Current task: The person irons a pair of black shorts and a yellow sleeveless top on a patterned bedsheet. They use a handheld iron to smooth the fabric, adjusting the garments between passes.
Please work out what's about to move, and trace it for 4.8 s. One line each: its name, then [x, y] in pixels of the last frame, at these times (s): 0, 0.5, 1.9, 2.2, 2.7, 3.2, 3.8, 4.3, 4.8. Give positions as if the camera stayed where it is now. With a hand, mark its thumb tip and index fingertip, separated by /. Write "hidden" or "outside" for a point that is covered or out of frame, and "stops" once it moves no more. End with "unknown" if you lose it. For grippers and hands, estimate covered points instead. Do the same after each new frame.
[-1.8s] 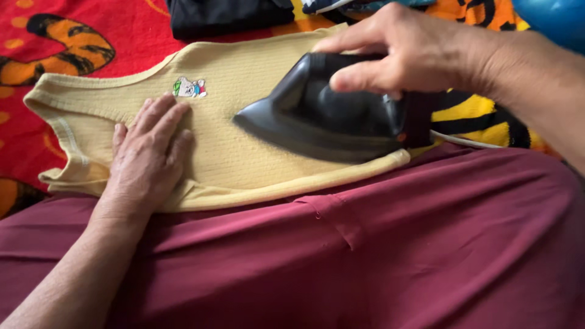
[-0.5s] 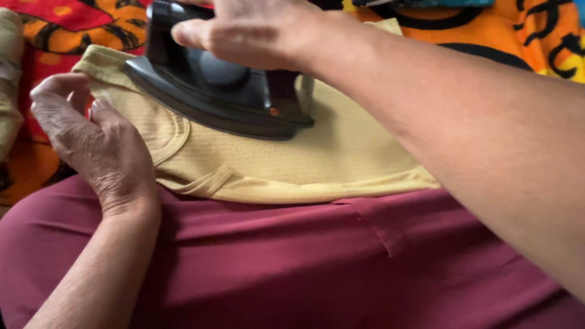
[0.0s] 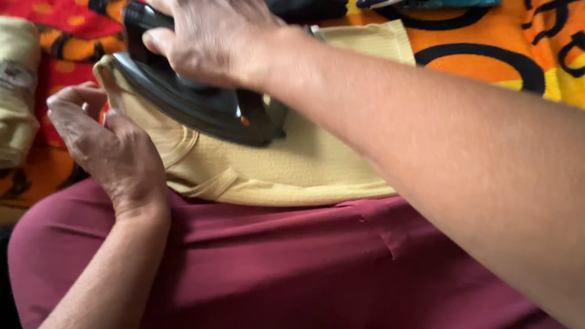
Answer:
black electric iron: [203, 87] hidden [371, 136] [318, 115] [209, 87] [246, 89] [396, 115] [319, 156] [337, 107]
left hand: [112, 124]/[106, 105] [223, 119]/[222, 95] [187, 110]/[198, 95] [169, 119]/[187, 98] [121, 131]/[127, 109] [143, 123]/[154, 107] [198, 118]/[200, 101] [171, 124]/[187, 100] [166, 123]/[183, 102]

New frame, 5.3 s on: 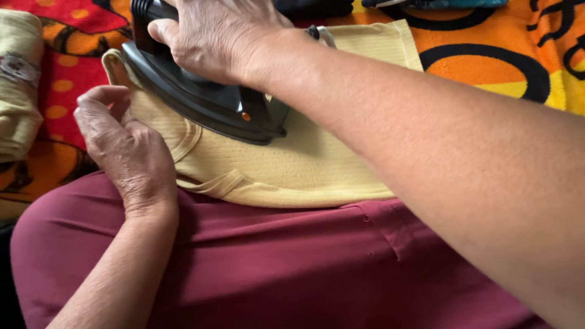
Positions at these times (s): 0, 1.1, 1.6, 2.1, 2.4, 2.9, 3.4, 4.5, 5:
black electric iron: [207, 84] hidden [535, 62] [535, 62] [535, 62] [535, 62] [535, 62] [535, 62] [500, 77]
yellow sleeveless top: [270, 146] [270, 146] [292, 120] [282, 104] [277, 84] [273, 78] [283, 73] [295, 71] [274, 76]
left hand: [127, 130]/[126, 98] [141, 129]/[138, 117] [118, 158]/[106, 145] [82, 107]/[90, 109] [94, 89]/[101, 79] [104, 79]/[103, 68] [250, 57]/[256, 44] [256, 53]/[256, 36] [241, 78]/[237, 55]

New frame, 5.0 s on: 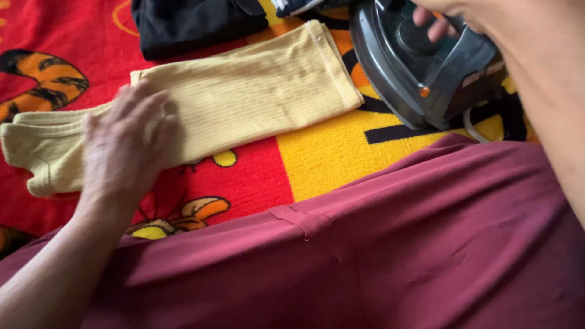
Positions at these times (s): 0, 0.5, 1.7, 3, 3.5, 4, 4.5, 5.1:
black electric iron: [430, 60] [351, 60] [95, 164] [226, 98] [287, 93] [148, 161] [68, 169] [259, 115]
left hand: [163, 118]/[156, 95] [40, 165]/[9, 149] [16, 162]/outside [58, 164]/[51, 144] [58, 164]/[34, 136] [44, 175]/[12, 134] outside [11, 157]/[9, 130]
right hand: outside/[419, 8] outside/[336, 23] [55, 121]/[78, 87] [191, 40]/[222, 29] [266, 63]/[264, 31] [124, 124]/[128, 91] [22, 127]/[38, 92] [226, 71]/[237, 44]

